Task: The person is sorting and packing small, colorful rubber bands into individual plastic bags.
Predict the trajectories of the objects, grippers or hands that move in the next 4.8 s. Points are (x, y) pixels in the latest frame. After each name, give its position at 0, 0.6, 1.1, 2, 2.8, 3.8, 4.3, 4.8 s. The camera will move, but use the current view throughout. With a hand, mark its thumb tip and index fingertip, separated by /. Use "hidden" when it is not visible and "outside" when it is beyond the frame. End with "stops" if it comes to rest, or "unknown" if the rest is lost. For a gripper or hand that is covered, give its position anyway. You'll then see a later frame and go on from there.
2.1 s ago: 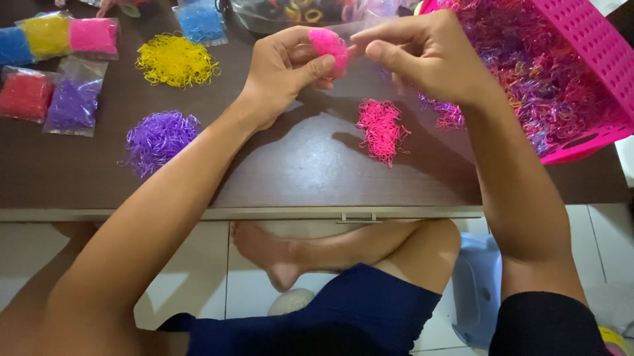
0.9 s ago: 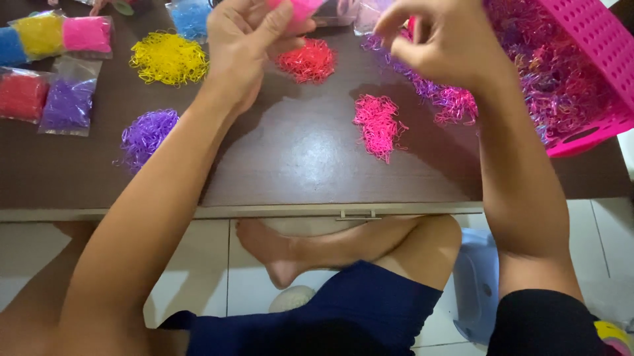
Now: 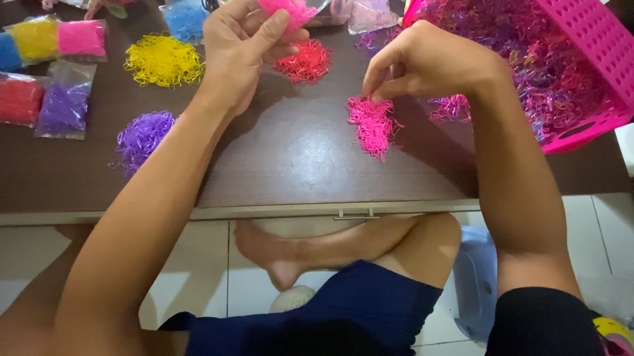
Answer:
clear plastic bag of pink rubber bands: (292, 11) (296, 15) (301, 18) (321, 30) (329, 44) (329, 50) (325, 55) (282, 16)
left hand: (284, 21)/outside (292, 29)/(293, 5) (299, 36)/(299, 11) (309, 51)/(309, 19) (319, 71)/(323, 39) (321, 74)/(326, 41) (321, 77)/(326, 45) (283, 23)/outside
right hand: (383, 100)/(369, 94) (380, 105)/(367, 96) (382, 105)/(370, 96) outside/(416, 17) (397, 6)/(381, 12) (368, 23)/(353, 25) (348, 52)/(335, 45) (382, 47)/(370, 34)

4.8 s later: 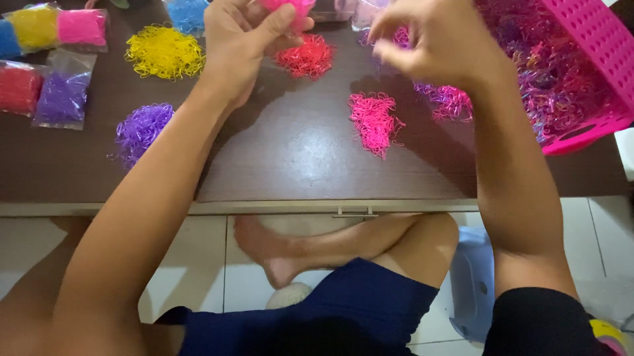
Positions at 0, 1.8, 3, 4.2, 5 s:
clear plastic bag of pink rubber bands: (292, 10) (328, 38) (331, 50) (328, 55) (326, 52)
left hand: (293, 17)/outside (319, 64)/(323, 33) (323, 74)/(330, 44) (314, 60)/(330, 35) (316, 64)/(328, 45)
right hand: (391, 44)/(379, 32) (376, 4)/(378, 3) (356, 54)/(337, 38) (349, 54)/(332, 46) (351, 56)/(340, 56)

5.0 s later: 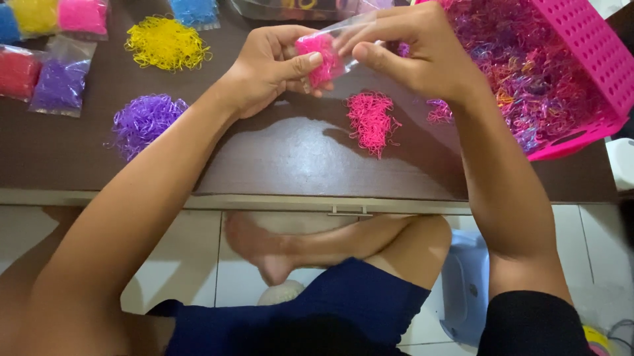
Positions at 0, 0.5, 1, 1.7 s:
clear plastic bag of pink rubber bands: (330, 51) (328, 61) (315, 44) (339, 41)
left hand: (320, 63)/(332, 45) (322, 70)/(334, 49) (312, 48)/(313, 24) (337, 52)/(332, 26)
right hand: (355, 56)/(344, 55) (347, 67)/(328, 57) (360, 18)/(377, 9) (348, 31)/(346, 18)

